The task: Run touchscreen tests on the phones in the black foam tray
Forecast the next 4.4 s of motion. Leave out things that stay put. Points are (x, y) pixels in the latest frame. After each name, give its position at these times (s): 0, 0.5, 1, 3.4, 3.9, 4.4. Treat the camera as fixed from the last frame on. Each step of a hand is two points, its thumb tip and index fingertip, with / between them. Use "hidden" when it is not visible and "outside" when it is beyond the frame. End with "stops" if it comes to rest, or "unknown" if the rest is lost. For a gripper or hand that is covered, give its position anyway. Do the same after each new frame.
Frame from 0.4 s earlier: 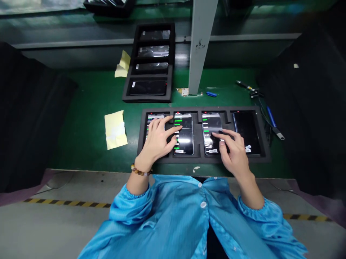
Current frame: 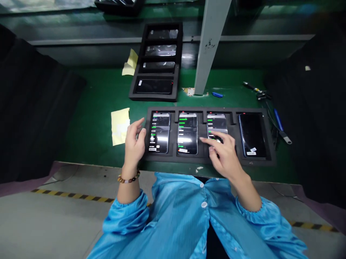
black foam tray with phones: (158, 60) (158, 60) (158, 60) (158, 60) (158, 60) (158, 74)
orange-edged smartphone: (163, 34) (163, 34) (163, 34) (163, 34) (163, 34) (160, 41)
left hand: (145, 129)/(145, 119) (152, 137)/(146, 123) (152, 130)/(145, 120) (257, 145)/(252, 139) (161, 102)/(159, 96) (172, 112)/(169, 108)
right hand: (213, 148)/(202, 141) (208, 151)/(198, 143) (226, 147)/(218, 138) unknown

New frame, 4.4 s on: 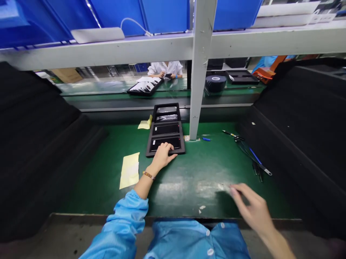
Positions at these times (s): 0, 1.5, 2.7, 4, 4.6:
black foam tray with phones: (166, 129) (199, 170) (192, 168) stops
blue pen: (255, 155) (255, 155) (255, 155) (248, 161) (261, 186)
orange-edged smartphone: (167, 109) (163, 164) (159, 173) stops
left hand: (175, 154)/(173, 151) (161, 158)/(157, 154) (165, 171)/(159, 162) stops
right hand: (230, 189)/(227, 186) (229, 166)/(228, 157) (240, 166)/(237, 163) (247, 163)/(249, 162) (256, 174)/(253, 178)

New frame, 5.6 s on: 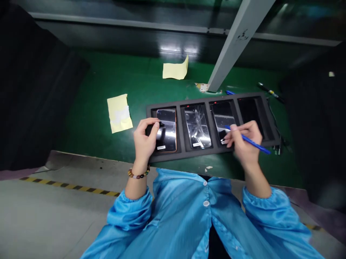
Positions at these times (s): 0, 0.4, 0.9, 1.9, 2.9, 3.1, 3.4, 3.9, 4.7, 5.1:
blue pen: (248, 140) (179, 151) (207, 135) (227, 128) (223, 126) (224, 126) (228, 129) (232, 130) stops
orange-edged smartphone: (167, 130) (167, 130) (167, 130) (167, 130) (169, 128) (170, 125) (170, 128) (171, 126) (157, 117) (157, 117)
left hand: (157, 123)/(159, 122) (159, 124)/(160, 125) (150, 125)/(151, 118) (157, 112)/(159, 113) (161, 111)/(161, 111) (168, 113)/(164, 109) (164, 106)/(161, 109) (172, 118)/(169, 125) (134, 108)/(165, 104) (136, 109)/(165, 103)
right hand: (231, 126)/(239, 132) (166, 146)/(177, 153) (209, 131)/(214, 128) (226, 128)/(224, 126) (227, 126)/(225, 127) stops

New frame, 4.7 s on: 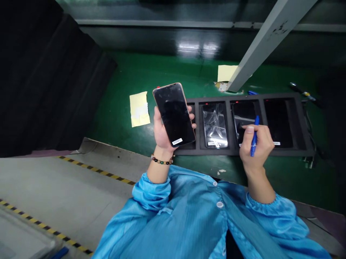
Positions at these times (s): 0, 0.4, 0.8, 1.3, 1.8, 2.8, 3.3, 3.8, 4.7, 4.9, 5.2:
blue pen: (255, 135) (254, 135) (254, 135) (254, 136) (267, 139) (299, 133) (309, 147) (213, 150) (199, 151) stops
orange-edged smartphone: (174, 115) (174, 115) (175, 116) (177, 116) (179, 118) (174, 124) (175, 131) (177, 129) (181, 127) stops
left hand: (154, 105)/(183, 102) (155, 106)/(184, 102) (155, 106)/(183, 103) (160, 105)/(186, 103) (165, 106)/(188, 106) (163, 111)/(183, 112) (167, 117)/(181, 118) unknown
right hand: (249, 130)/(242, 130) (249, 130)/(242, 131) (249, 130)/(243, 131) (248, 130)/(242, 131) (269, 134)/(251, 128) (280, 131)/(288, 120) (299, 141)/(294, 131) (197, 141)/(202, 143) (187, 142)/(196, 150) stops

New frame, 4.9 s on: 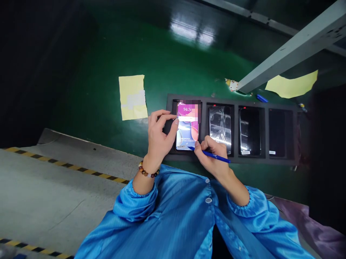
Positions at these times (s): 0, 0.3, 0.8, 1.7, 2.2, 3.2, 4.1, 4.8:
blue pen: (210, 155) (211, 155) (213, 155) (260, 159) (261, 159) (298, 163) (312, 164) (317, 175)
left hand: (176, 121)/(176, 118) (176, 121)/(176, 118) (177, 121)/(176, 118) (176, 119)/(175, 116) (176, 119)/(175, 116) (177, 119)/(173, 114) (175, 118)/(171, 109) (172, 110)/(167, 103)
right hand: (197, 144)/(207, 154) (197, 144)/(207, 155) (198, 144)/(208, 155) (238, 146)/(246, 159) (238, 146)/(248, 160) (273, 147)/(276, 162) (278, 148)/(284, 162) (287, 154)/(290, 169)

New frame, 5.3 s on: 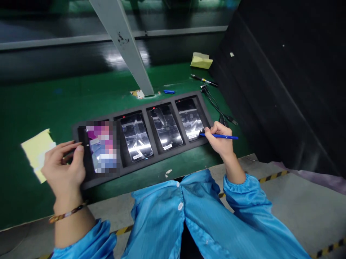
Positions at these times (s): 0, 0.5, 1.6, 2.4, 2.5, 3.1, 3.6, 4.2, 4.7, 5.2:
black foam tray with phones: (152, 132) (152, 132) (152, 132) (152, 132) (152, 132) (152, 132) (152, 132) (152, 132) (149, 152) (151, 146)
blue pen: (219, 136) (236, 130) (222, 116) stops
orange-edged smartphone: (102, 147) (102, 147) (102, 147) (102, 147) (102, 147) (102, 147) (102, 147) (102, 147) (94, 170) (94, 161)
left hand: (84, 148)/(81, 143) (88, 148)/(86, 143) (140, 132)/(139, 117) (142, 146)/(136, 133) (142, 147)/(137, 134) (131, 172)/(134, 165) (100, 169)/(94, 159) (100, 173)/(96, 163) (89, 166)/(84, 153) (82, 159)/(84, 147)
right hand: (205, 129)/(215, 137) (218, 121)/(225, 126) (189, 123)/(194, 118) (156, 155)/(166, 139) (157, 154)/(166, 140) (205, 148)/(201, 142) (169, 154)/(164, 143) (167, 147)/(163, 134) (202, 136)/(198, 124) (200, 135)/(196, 123)

